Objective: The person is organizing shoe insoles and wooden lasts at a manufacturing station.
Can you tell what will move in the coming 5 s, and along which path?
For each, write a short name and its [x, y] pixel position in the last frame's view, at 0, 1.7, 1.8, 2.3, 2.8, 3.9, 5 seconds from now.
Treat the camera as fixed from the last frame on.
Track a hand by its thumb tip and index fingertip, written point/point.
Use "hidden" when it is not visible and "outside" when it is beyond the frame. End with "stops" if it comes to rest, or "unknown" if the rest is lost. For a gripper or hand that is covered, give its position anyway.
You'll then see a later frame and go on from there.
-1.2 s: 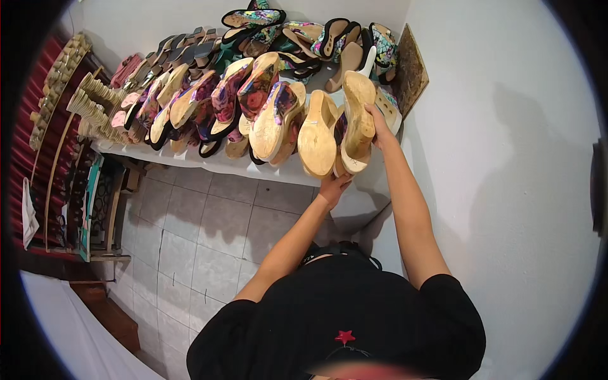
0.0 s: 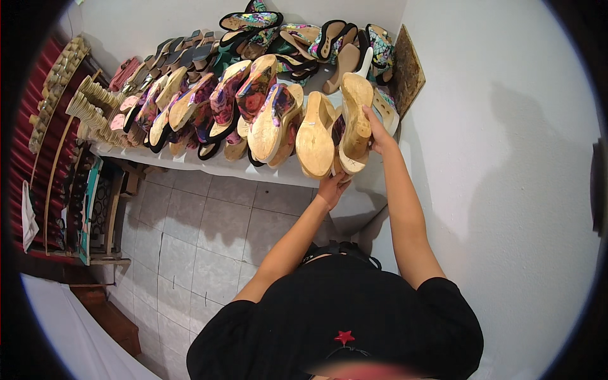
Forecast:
left hand: [343, 172]/[340, 162] [343, 170]/[341, 164] [343, 170]/[340, 164] [345, 172]/[342, 168] [347, 175]/[344, 172] [350, 174]/[339, 166] [358, 165]/[340, 162]
right hand: [365, 104]/[356, 112] [363, 103]/[361, 113] [364, 104]/[360, 112] [370, 110]/[365, 117] [368, 112]/[361, 116] [366, 108]/[364, 115] [360, 117]/[363, 114]

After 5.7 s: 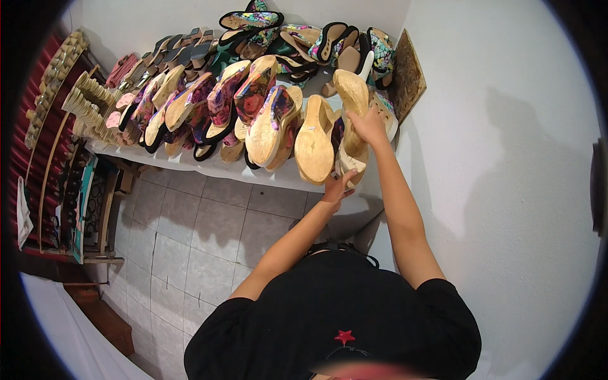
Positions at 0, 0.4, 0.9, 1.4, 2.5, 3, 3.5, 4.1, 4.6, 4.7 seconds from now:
white insole: [367, 65] [367, 65] [367, 65] [362, 78] [297, 13] [251, 32] [234, 37] [259, 14] outside [258, 3]
beige insole: [345, 65] [345, 65] [345, 65] [345, 65] [345, 65] [346, 78] [355, 79] [276, 24] [258, 31] [243, 34]
left hand: [356, 171]/[337, 167] [355, 181]/[333, 175] [248, 205]/[256, 211] [229, 70]/[238, 68] [283, 16]/[294, 26] [243, 24]/[244, 26] [229, 32]/[233, 32] [256, 9]/[275, 13] [261, 29]/[266, 24] [247, 29]/[254, 27]
right hand: [348, 113]/[374, 108] [349, 113]/[377, 106] [371, 89]/[390, 86] [368, 69]/[383, 56] [324, 20]/[335, 22] [346, 58]/[359, 56] [360, 62]/[366, 56] outside outside [319, 31]/[343, 30]

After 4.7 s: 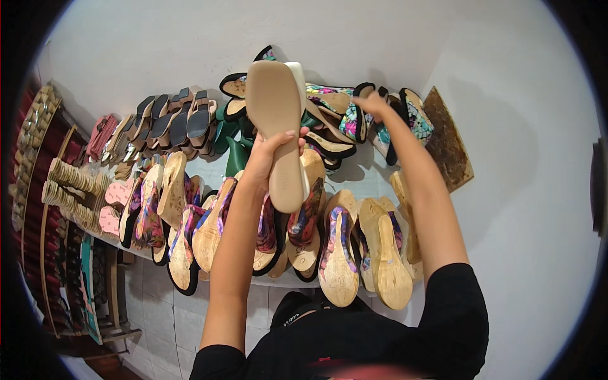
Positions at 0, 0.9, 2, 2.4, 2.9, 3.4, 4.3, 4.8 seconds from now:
white insole: [298, 81] [283, 115] [340, 117] [324, 121] [316, 119] [327, 112] [255, 152] [233, 134]
beige insole: [279, 131] [264, 157] [309, 153] [296, 158] [296, 163] [311, 152] [286, 165] [265, 154]
black insole: hidden [387, 136] [387, 136] [387, 136] [397, 136] [374, 103] [357, 137] [275, 177]
turquoise floral wedge sandal: [358, 112] [371, 131] stops
left hand: [294, 132]/[296, 120] [271, 156]/[277, 149] [328, 155]/[335, 149] [311, 152]/[320, 150] [291, 144]/[317, 157] [292, 132]/[327, 148] [262, 154]/[292, 150] [251, 148]/[247, 142]
right hand: [350, 99]/[372, 93] [397, 128]/[416, 115] [434, 138]/[439, 132] [407, 136]/[410, 126] [407, 123]/[408, 120] [390, 76]/[387, 72] [363, 92]/[345, 100] [282, 126]/[273, 129]

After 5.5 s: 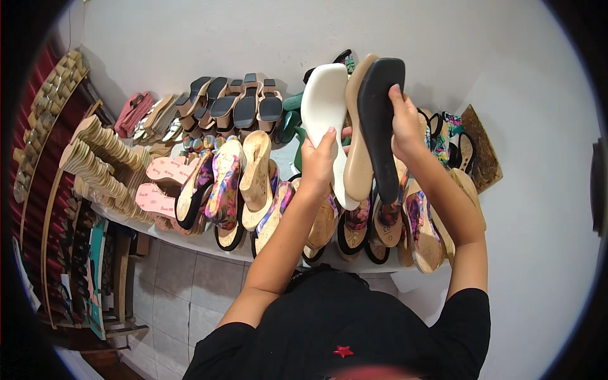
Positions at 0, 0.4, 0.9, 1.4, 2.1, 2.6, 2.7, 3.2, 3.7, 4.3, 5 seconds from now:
white insole: [330, 128] [328, 130] [329, 124] [370, 141] [384, 134] [369, 121] [366, 121] [362, 131] [356, 145] [330, 143] [378, 215]
beige insole: [357, 128] [369, 127] [355, 145] [394, 158] [413, 213] [433, 115] [431, 114] [426, 113] [460, 100] [411, 162] [387, 170]
black insole: [380, 128] [390, 129] [391, 144] [441, 155] [448, 168] [440, 156] [437, 155] [426, 146] [409, 139] [385, 148] [374, 163]
left hand: [332, 127]/[336, 119] [325, 122]/[333, 117] [332, 126]/[353, 121] [370, 137]/[384, 131] [418, 157]/[401, 138] [410, 150]/[395, 133] [408, 149]/[395, 133] [402, 148]/[387, 132] [393, 143]/[375, 126] [358, 147]/[371, 133] [361, 161]/[375, 158]
right hand: [395, 83]/[382, 88] [407, 81]/[387, 84] [394, 94]/[374, 97] [434, 102]/[417, 105] [431, 121]/[417, 119] [421, 119]/[430, 105] [419, 117]/[432, 101] [404, 114]/[440, 88] [443, 89]/[481, 79] [398, 131]/[398, 106] [388, 126]/[381, 112]

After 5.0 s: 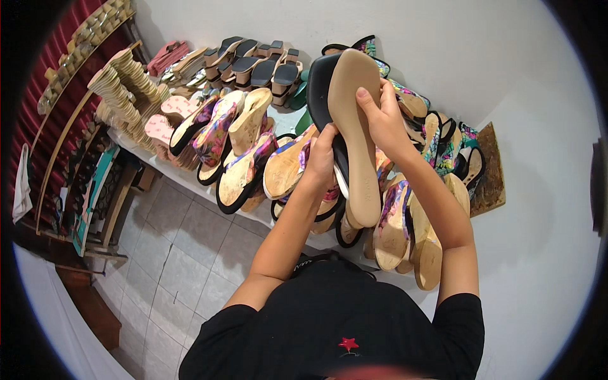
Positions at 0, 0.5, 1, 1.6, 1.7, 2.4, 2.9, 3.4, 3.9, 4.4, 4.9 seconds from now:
white insole: [340, 180] [236, 56] [223, 84] [170, 91] [157, 113] [192, 91] [191, 87] hidden hidden hidden hidden
beige insole: [357, 135] [280, 111] [268, 106] [253, 97] [251, 93] [195, 94] [184, 117] [193, 119] [195, 121] [193, 120] [182, 111]
black insole: [325, 109] [221, 105] [203, 110] [155, 113] [148, 120] [174, 110] [175, 109] [178, 110] [177, 112] [175, 111] [165, 109]
left hand: [333, 120]/[351, 123] [223, 100]/[222, 93] [199, 103]/[202, 101] [149, 109]/[155, 103] [145, 114]/[153, 112] [175, 120]/[169, 98] [177, 117]/[170, 100] [181, 119]/[173, 103] [178, 122]/[174, 99] [178, 117]/[173, 98] [153, 112]/[162, 98]
right hand: [361, 87]/[364, 79] [293, 68]/[295, 59] [279, 85]/[276, 89] [253, 87]/[254, 85] [249, 81]/[249, 84] [180, 94]/[205, 88] [181, 117]/[202, 84] [190, 120]/[208, 91] [192, 122]/[207, 96] [188, 123]/[204, 98] [173, 119]/[193, 98]

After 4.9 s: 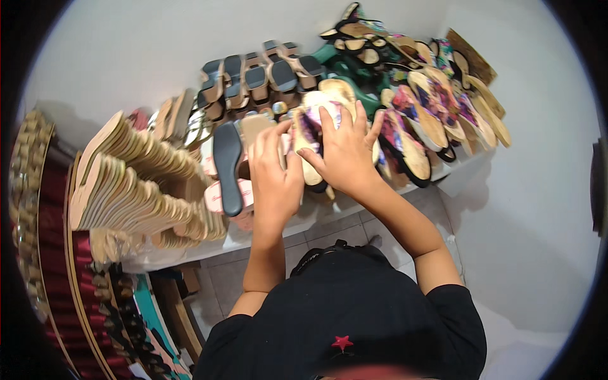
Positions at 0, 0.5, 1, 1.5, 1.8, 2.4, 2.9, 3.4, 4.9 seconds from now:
beige insole with pink underside: hidden [409, 57] [409, 57] [409, 57] [399, 54] [428, 30] [442, 38] [435, 31] hidden
beige insole: hidden hidden hidden hidden [411, 69] [403, 63] [407, 38] [402, 26] [246, 147]
left hand: [291, 151]/[287, 127] [424, 129]/[426, 140] [434, 91]/[427, 91] [427, 52]/[417, 52] [399, 61]/[390, 55] [389, 51]/[383, 53] [398, 29]/[390, 28] [385, 28]/[378, 26] [191, 232]/[223, 187]
right hand: [306, 149]/[328, 107] [472, 150]/[482, 127] [474, 103]/[474, 88] [424, 64]/[427, 58] [402, 59]/[402, 52] [431, 24]/[431, 23] [450, 25]/[443, 25] [453, 20]/[444, 17] [254, 84]/[256, 69]

